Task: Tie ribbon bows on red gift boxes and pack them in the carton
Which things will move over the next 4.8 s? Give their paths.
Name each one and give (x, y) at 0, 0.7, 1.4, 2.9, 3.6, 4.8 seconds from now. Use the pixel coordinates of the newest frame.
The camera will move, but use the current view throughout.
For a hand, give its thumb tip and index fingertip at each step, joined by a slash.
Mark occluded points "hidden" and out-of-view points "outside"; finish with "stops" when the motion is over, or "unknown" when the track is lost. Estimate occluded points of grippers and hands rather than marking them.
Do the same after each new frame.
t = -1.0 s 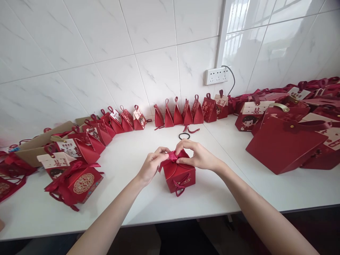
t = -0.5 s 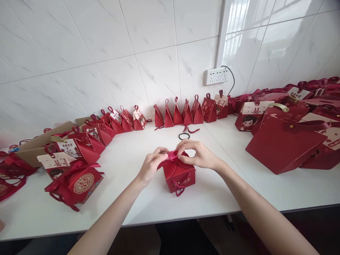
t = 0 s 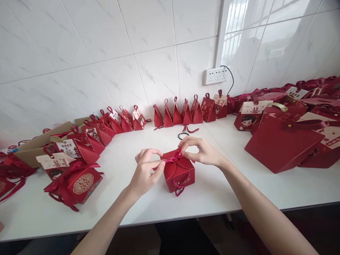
red gift box with ribbon bow and cord handle: (178, 173) (178, 174) (178, 174) (176, 176) (175, 178) (170, 180)
left hand: (162, 161)/(164, 172) (165, 164)/(166, 167) (163, 171)/(165, 173) (165, 174)/(165, 177) (159, 175)/(163, 178) (157, 186)/(160, 168)
right hand: (183, 153)/(183, 156) (181, 165)/(180, 160) (182, 159)/(181, 159) (170, 148)/(176, 147) (190, 165)/(187, 168) (176, 157)/(175, 161)

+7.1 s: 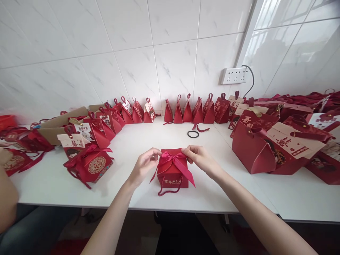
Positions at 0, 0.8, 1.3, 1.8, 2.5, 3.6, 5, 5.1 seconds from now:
red gift box with ribbon bow and cord handle: (173, 171) (176, 176) (176, 176) (176, 176) (177, 176) (175, 174) stops
left hand: (158, 160)/(162, 158) (163, 157)/(161, 158) (163, 162)/(163, 161) (168, 158)/(166, 159) (165, 164)/(166, 162) (162, 154)/(160, 168) (161, 155)/(157, 162) (162, 157)/(153, 169)

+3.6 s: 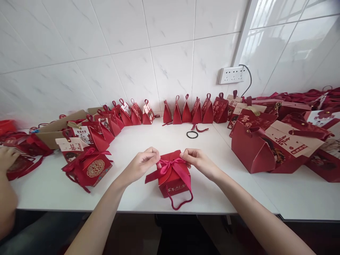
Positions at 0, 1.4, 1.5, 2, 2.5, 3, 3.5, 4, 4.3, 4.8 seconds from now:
left hand: (161, 156)/(159, 170) (160, 157)/(155, 164) (161, 158)/(151, 171) (159, 161)/(150, 173) (161, 161)/(151, 171) (162, 156)/(156, 167) (172, 158)/(175, 156) (177, 159)/(177, 161) stops
right hand: (179, 153)/(187, 163) (179, 154)/(187, 163) (178, 153)/(187, 164) (181, 154)/(191, 163) (163, 184)/(159, 178) (177, 180)/(169, 181) (196, 159)/(191, 160) (179, 152)/(183, 155) (180, 148)/(185, 153) (175, 150)/(181, 159)

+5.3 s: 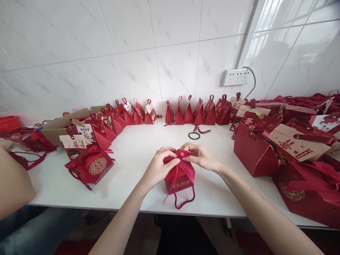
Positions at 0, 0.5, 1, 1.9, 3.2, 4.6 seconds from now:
red gift box with ribbon bow and cord handle: (179, 175) (179, 174) (179, 172) (185, 150) (183, 156) (186, 152)
left hand: (178, 159)/(179, 161) (178, 158)/(179, 161) (165, 153)/(161, 163) (176, 135)/(175, 142) (176, 139)/(175, 139) (187, 142)/(179, 137)
right hand: (182, 157)/(185, 158) (186, 150)/(188, 153) (181, 151)/(187, 160) (195, 135)/(199, 143) (188, 154)/(185, 161) (193, 159)/(201, 172)

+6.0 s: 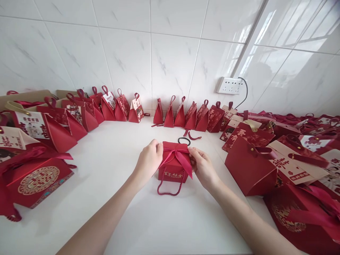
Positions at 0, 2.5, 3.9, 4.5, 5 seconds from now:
red gift box with ribbon bow and cord handle: (174, 163) (82, 155) (64, 146) stops
red gift bag with window and strap: (250, 167) (250, 167) (249, 169) (221, 166) (233, 151)
left hand: (162, 145)/(156, 153) (114, 168)/(85, 163) unknown
right hand: (188, 147)/(192, 160) (186, 168)/(185, 153) (258, 142)/(250, 148) (214, 177)/(206, 178) (234, 137)/(233, 138)

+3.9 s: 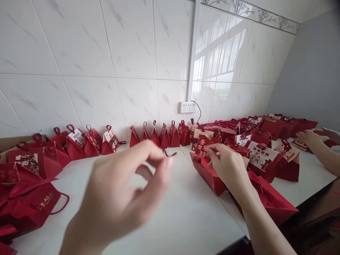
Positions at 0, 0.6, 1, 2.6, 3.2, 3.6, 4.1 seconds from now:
red gift bag with window and strap: (208, 172) (193, 176) (195, 161) (154, 197) (151, 192) (157, 189) (161, 189)
right hand: (208, 150)/(206, 155) (192, 188)/(187, 191) (193, 150)/(193, 151) unknown

